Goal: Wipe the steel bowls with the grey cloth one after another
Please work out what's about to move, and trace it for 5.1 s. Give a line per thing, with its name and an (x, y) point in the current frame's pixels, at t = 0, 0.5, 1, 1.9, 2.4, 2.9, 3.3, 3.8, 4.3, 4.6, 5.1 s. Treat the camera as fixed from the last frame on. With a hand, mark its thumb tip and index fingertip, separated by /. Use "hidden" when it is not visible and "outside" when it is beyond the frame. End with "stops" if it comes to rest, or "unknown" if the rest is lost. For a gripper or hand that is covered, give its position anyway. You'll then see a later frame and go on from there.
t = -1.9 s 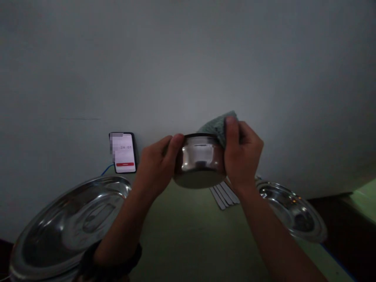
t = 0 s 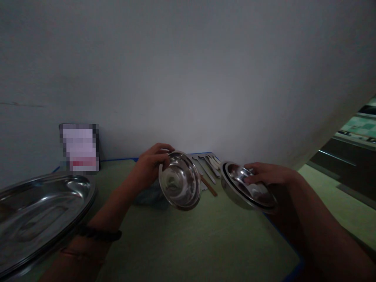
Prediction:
grey cloth: (150, 196) (150, 196) (150, 196) (145, 193) (145, 196) (148, 204) (161, 134) (165, 141) (163, 150) (168, 145) (126, 149)
stack of steel bowls: (248, 186) (195, 173) (235, 183) (222, 178) stops
steel bowl: (41, 219) (41, 219) (41, 219) (41, 219) (38, 200) (9, 158) (82, 141) (137, 171) (142, 208) (147, 218) (135, 186)
left hand: (169, 163)/(164, 174) (168, 150)/(167, 143) (185, 167)/(188, 169) (111, 183)/(101, 191) (78, 205)/(66, 208) (49, 162)/(48, 174) (70, 142)/(80, 155) (121, 165)/(129, 176) (128, 183)/(130, 185) (130, 190)/(129, 194) (119, 163)/(116, 174)
right hand: (244, 181)/(239, 179) (193, 166)/(193, 153) (230, 169)/(230, 168) (151, 188)/(154, 183) (141, 202)/(144, 187) (150, 198)/(149, 188) (168, 135)/(169, 138) (170, 130)/(170, 131) (164, 140)/(165, 142) (168, 136)/(172, 136) (136, 171)/(143, 165)

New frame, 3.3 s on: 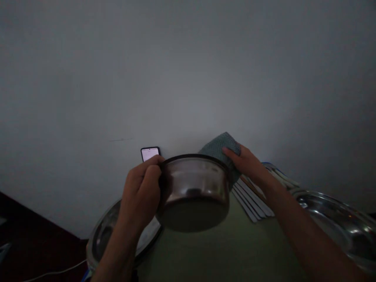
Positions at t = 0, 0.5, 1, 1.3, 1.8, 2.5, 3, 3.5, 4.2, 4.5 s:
grey cloth: (222, 153) (230, 162) (230, 173) (235, 167) (211, 186) (223, 194) (237, 161) (207, 180) (223, 195) (227, 198)
steel bowl: (193, 192) (211, 197) (215, 229) (216, 236) (211, 211) (217, 234) (210, 230) (208, 217) (216, 239) (214, 237)
left hand: (161, 168)/(167, 179) (188, 181)/(194, 190) (192, 195)/(192, 195) (193, 200)/(191, 202) (186, 179)/(184, 187) (198, 190)/(197, 196) (190, 191)/(193, 193) (184, 181)/(182, 189) (197, 189)/(195, 194) (194, 190)/(191, 194)
right hand: (223, 148)/(222, 149) (225, 144)/(224, 143) (220, 154)/(219, 155) (224, 150)/(227, 148) (206, 193)/(207, 182) (205, 186)/(198, 174) (238, 145)/(238, 138) (212, 187)/(210, 182) (209, 186)/(209, 178) (218, 191)/(217, 178)

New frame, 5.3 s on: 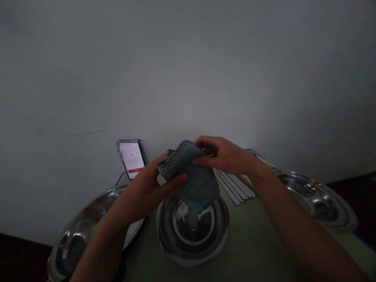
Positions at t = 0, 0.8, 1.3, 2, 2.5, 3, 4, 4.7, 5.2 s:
grey cloth: (191, 174) (175, 186) (188, 169) (200, 177) (171, 186) (175, 175) (178, 182) (165, 184) (163, 188)
left hand: (185, 178)/(184, 163) (166, 190)/(176, 166) (167, 183)/(165, 165) (186, 203)/(188, 158) (158, 150)/(124, 135) (160, 168)/(152, 149) (152, 167)/(156, 156) (150, 164)/(152, 154) (151, 164)/(153, 154)
right hand: (191, 163)/(191, 156) (196, 146)/(203, 148) (217, 134)/(220, 125) (199, 144)/(192, 126) (193, 133)/(192, 125) (193, 153)/(186, 140) (195, 152)/(182, 146) (200, 149)/(182, 156) (196, 160)/(190, 160)

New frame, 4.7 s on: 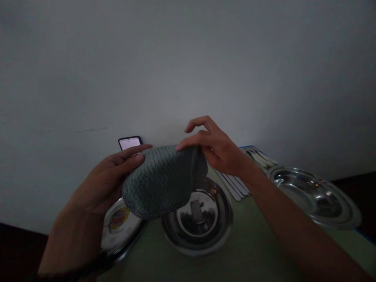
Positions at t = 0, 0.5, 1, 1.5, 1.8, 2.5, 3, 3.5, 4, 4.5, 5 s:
grey cloth: (164, 179) (163, 183) (173, 166) (178, 170) (180, 150) (205, 197) (198, 173) (208, 186) (203, 141) (182, 161) (185, 160)
steel bowl: (197, 215) (197, 215) (197, 215) (197, 215) (197, 215) (198, 215) (201, 214) (200, 221) (171, 153) (186, 194) (182, 203)
left hand: (150, 159)/(152, 149) (151, 159)/(153, 150) (152, 161)/(147, 151) (157, 156)/(149, 152) (171, 165)/(161, 152) (178, 192)/(181, 187) (178, 190)/(178, 192) (184, 177)/(185, 181) (136, 143)/(136, 144) (170, 177)/(171, 187) (170, 175)/(171, 189)
right hand: (200, 145)/(181, 151) (197, 155)/(190, 155) (201, 143)/(188, 145) (200, 140)/(191, 146) (206, 142)/(202, 138) (206, 177)/(199, 171) (195, 179)/(197, 169) (199, 189)/(196, 180) (195, 140)/(194, 140) (193, 165)/(179, 163) (187, 167)/(183, 164)

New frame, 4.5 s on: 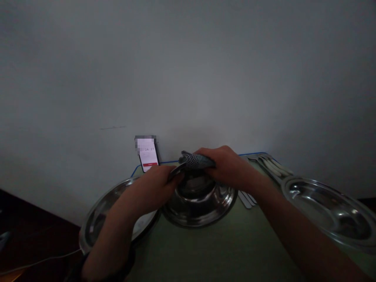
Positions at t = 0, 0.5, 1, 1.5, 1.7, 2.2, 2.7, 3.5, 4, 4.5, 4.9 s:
grey cloth: (196, 161) (198, 161) (216, 143) (197, 159) (195, 162) (223, 135) (203, 145) (208, 146) (220, 148) (223, 133) (222, 145)
steel bowl: (198, 193) (194, 202) (189, 146) (195, 172) (194, 172) (192, 138) (193, 172) (195, 177) (192, 160) (194, 155) (193, 152)
left hand: (183, 176)/(184, 185) (184, 174)/(183, 187) (172, 143)/(170, 132) (183, 171)/(182, 164) (179, 172)/(181, 165) (180, 154)/(180, 152) (179, 163)/(179, 168) (180, 163)/(179, 173) (178, 157)/(177, 156) (177, 154)/(178, 161) (181, 153)/(179, 147)
right hand: (206, 167)/(193, 163) (200, 167)/(196, 165) (209, 142)/(208, 140) (212, 161)/(189, 152) (209, 160)/(188, 154) (215, 134)/(214, 135) (209, 152)/(199, 147) (204, 150)/(203, 142) (209, 146)/(207, 141) (211, 139)/(211, 132) (210, 141)/(211, 140)

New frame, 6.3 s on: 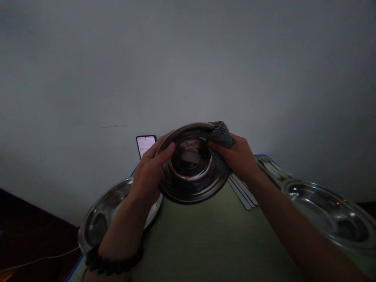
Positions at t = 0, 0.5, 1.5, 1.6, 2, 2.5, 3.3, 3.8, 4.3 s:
grey cloth: (220, 140) (219, 143) (222, 143) (222, 142) (220, 144) (218, 143) (212, 145) (217, 142) (219, 140)
steel bowl: (192, 162) (189, 147) (193, 163) (193, 162) (193, 164) (187, 150) (196, 179) (184, 149) (192, 156)
left hand: (178, 144)/(178, 133) (175, 150)/(170, 135) (178, 147)/(183, 140) (178, 147)/(184, 140) (177, 146)/(185, 144) (165, 149)/(170, 142) (180, 151)/(188, 144) (155, 143)/(164, 136) unknown
right hand: (209, 144)/(210, 142) (211, 141)/(212, 138) (211, 144)/(210, 140) (211, 144)/(211, 140) (210, 143)/(210, 140) (211, 139)/(211, 139) (207, 154)/(206, 150) (213, 138)/(210, 139) (213, 142)/(212, 135)

